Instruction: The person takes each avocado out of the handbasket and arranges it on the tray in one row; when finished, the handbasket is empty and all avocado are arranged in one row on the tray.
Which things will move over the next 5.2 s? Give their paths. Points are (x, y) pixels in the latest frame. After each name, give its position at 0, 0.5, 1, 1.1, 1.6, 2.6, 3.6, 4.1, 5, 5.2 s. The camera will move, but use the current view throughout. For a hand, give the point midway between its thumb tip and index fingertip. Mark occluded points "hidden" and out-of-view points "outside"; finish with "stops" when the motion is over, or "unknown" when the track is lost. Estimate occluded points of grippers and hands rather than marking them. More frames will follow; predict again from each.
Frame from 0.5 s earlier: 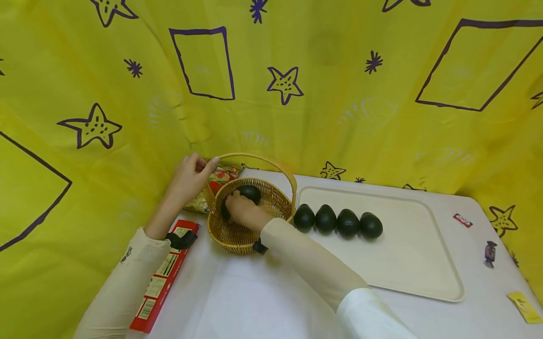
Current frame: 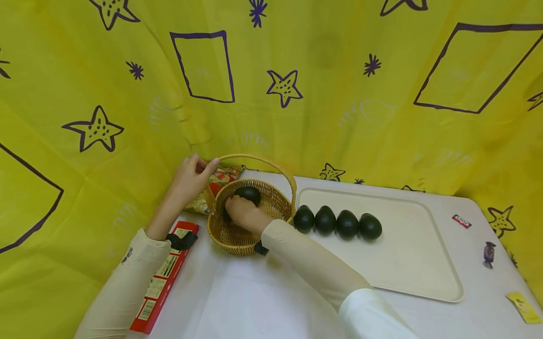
dark green avocado: (228, 210) (235, 221) (245, 225) (247, 225) (286, 227) (403, 228) (396, 231) stops
right hand: (234, 217) (237, 227) (245, 226) (247, 224) (289, 227) (407, 226) (402, 230) (392, 221) (267, 223) (251, 212)

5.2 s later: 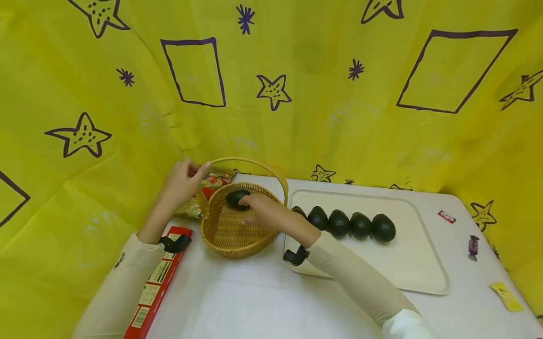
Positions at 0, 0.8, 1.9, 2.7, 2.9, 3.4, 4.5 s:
dark green avocado: (238, 200) (236, 200) (241, 205) (246, 208) (256, 215) (342, 199) hidden
right hand: (244, 214) (240, 200) (244, 210) (249, 207) (261, 215) (350, 203) unknown

